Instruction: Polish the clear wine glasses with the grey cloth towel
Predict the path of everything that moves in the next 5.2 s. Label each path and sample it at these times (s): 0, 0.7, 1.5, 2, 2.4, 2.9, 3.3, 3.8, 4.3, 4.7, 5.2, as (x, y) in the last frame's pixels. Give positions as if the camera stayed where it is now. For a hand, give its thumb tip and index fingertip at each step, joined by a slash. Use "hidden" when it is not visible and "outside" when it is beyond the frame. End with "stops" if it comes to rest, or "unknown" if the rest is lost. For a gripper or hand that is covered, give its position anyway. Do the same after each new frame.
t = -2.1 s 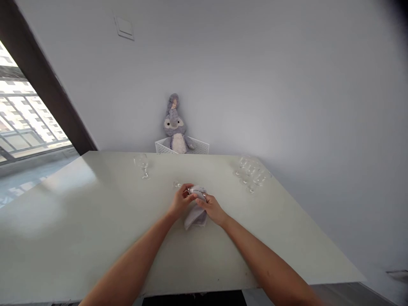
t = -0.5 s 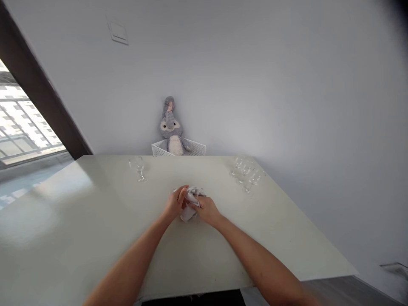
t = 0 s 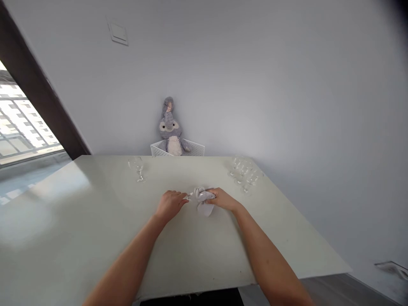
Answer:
grey cloth towel: (205, 203) (204, 198) (196, 198) (197, 188) (176, 206) (180, 206) (180, 206) (180, 206) (180, 206) (171, 202) (196, 194)
clear wine glass: (195, 196) (201, 201) (194, 186) (179, 193) (160, 180) (209, 192) (261, 192) stops
clear wine glass: (136, 168) (136, 168) (136, 168) (136, 168) (136, 168) (136, 168) (136, 168) (136, 168) (136, 168) (142, 170) (174, 183)
left hand: (188, 200)/(188, 198) (194, 204)/(193, 200) (197, 201)/(193, 186) (183, 188)/(179, 189) (162, 179)/(150, 178) (199, 208)/(188, 183) (173, 186)/(167, 181) (145, 184)/(139, 183) (131, 171)/(139, 171) (134, 172)/(143, 172) (173, 182)/(170, 181)
right hand: (207, 203)/(203, 200) (205, 186)/(202, 192) (193, 197)/(191, 196) (197, 197)/(193, 192) (183, 218)/(181, 201) (207, 195)/(206, 196) (251, 199)/(252, 206) (261, 206)/(262, 203) (200, 226)/(193, 223) (175, 217)/(176, 204) (204, 183)/(202, 193)

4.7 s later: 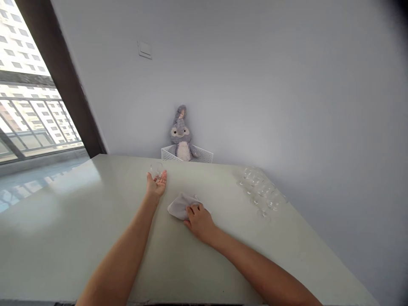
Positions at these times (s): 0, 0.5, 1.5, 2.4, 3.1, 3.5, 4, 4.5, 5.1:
grey cloth towel: (182, 207) (208, 200) (203, 205) (203, 209) (208, 210) (211, 207) (222, 221) (226, 267) (228, 251)
clear wine glass: (156, 173) (187, 188) (199, 198) (200, 201) (205, 201) (208, 200) (213, 217) (213, 272) (216, 249)
left hand: (148, 173)/(156, 174) (185, 187)/(181, 186) (195, 202)/(198, 192) (197, 204)/(204, 194) (198, 205)/(198, 200) (201, 206)/(201, 199) (208, 221)/(206, 228) (208, 268)/(204, 278) (210, 259)/(211, 244)
right hand: (184, 221)/(185, 209) (215, 191)/(213, 200) (207, 197)/(203, 200) (205, 199)/(201, 202) (212, 206)/(206, 205) (214, 203)/(207, 201) (222, 229)/(217, 227) (229, 300)/(219, 286) (228, 274)/(225, 268)

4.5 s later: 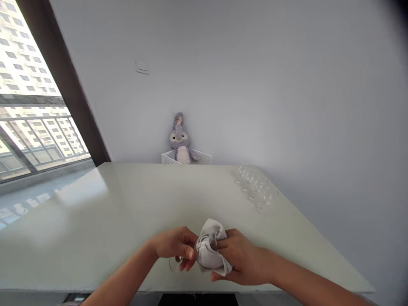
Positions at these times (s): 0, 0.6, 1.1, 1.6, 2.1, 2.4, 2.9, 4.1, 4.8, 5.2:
grey cloth towel: (212, 247) (214, 235) (226, 197) (205, 203) (196, 198) (192, 203) (200, 212) (195, 218) stops
clear wine glass: (200, 252) (204, 234) (196, 211) (201, 211) (197, 196) (197, 195) (183, 211) (237, 229) (279, 210) (278, 212)
left hand: (198, 252)/(197, 264) (201, 246)/(203, 234) (190, 219)/(193, 219) (193, 219)/(194, 211) (190, 211)/(190, 202) (193, 215)/(192, 203) (192, 214)/(184, 204) (211, 253)/(201, 218) (184, 254)/(188, 241) (184, 253)/(189, 241)
right hand: (216, 277)/(208, 268) (216, 256)/(214, 252) (225, 211)/(220, 195) (207, 197)/(200, 194) (204, 201)/(191, 204) (196, 204)/(186, 208) (200, 219)/(199, 214) (230, 228)/(227, 229) (270, 224)/(269, 228) (301, 211)/(292, 209)

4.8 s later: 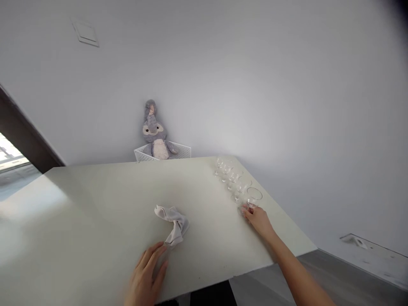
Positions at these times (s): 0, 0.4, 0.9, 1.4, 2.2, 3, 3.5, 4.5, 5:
grey cloth towel: (173, 224) (173, 224) (176, 229) (179, 238) (179, 246) (176, 248) stops
clear wine glass: (243, 187) (243, 187) (245, 191) (217, 187) (170, 181) (152, 181) stops
clear wine glass: (252, 198) (251, 199) (250, 200) (218, 197) (175, 191) (148, 196) stops
bunch of clear wine glasses: (227, 173) (227, 173) (227, 173) (227, 173) (227, 173) (227, 173) (228, 175) (195, 181) (175, 185)
left hand: (163, 263)/(167, 248) (163, 263)/(168, 248) (175, 234)/(174, 231) (182, 233)/(181, 231) (173, 228)/(177, 226) (175, 231)/(180, 230) (175, 230)/(179, 230) (175, 231)/(180, 231) (175, 231)/(181, 226)
right hand: (245, 211)/(244, 215) (269, 196)/(263, 195) (259, 189)/(247, 188) (225, 186)/(215, 188) (175, 201)/(173, 187) (242, 196)/(243, 194) (242, 168)/(232, 167) unknown

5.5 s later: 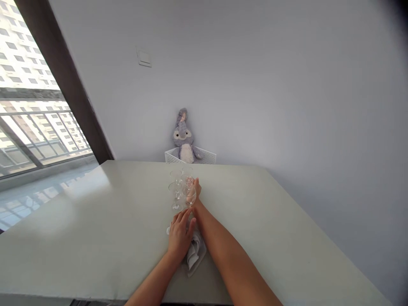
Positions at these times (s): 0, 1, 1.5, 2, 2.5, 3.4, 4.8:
grey cloth towel: (196, 251) (177, 253) (218, 180) (279, 192) (196, 212) (236, 213) (219, 213)
bunch of clear wine glasses: (186, 190) (168, 182) stops
clear wine glass: hidden (161, 195) (161, 195) (161, 195) (161, 195) (161, 195) (207, 195)
left hand: (193, 220)/(193, 209) (154, 214)/(149, 211) (164, 216)/(156, 210) (167, 213)/(158, 206) (165, 216)/(158, 209) (158, 200)/(161, 199) (203, 198)/(201, 195)
right hand: (196, 178)/(187, 179) (172, 232)/(169, 224) (221, 183)/(217, 179) (281, 197)/(279, 190) (201, 223)/(196, 209) (236, 201)/(234, 201) (221, 205)/(215, 196)

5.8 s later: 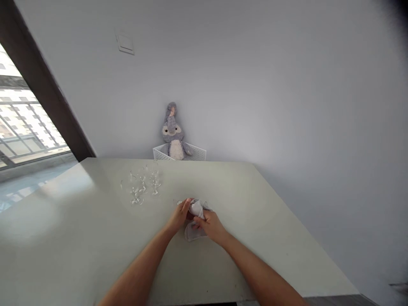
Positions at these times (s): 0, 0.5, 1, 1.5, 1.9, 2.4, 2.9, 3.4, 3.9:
grey cloth towel: (196, 218) (197, 219) (195, 220) (203, 215) (207, 206) (201, 200) (205, 197) (196, 202) (201, 204)
clear wine glass: (194, 204) (193, 205) (194, 205) (199, 202) (202, 208) (199, 202) (206, 202) (205, 197) (187, 200)
right hand: (195, 217)/(193, 217) (198, 211)/(195, 212) (202, 206)/(197, 207) (201, 207)/(201, 209) (210, 213)/(207, 214) (198, 216)/(192, 206) (217, 193)/(209, 195) (199, 207)/(195, 202) (201, 214)/(196, 207)

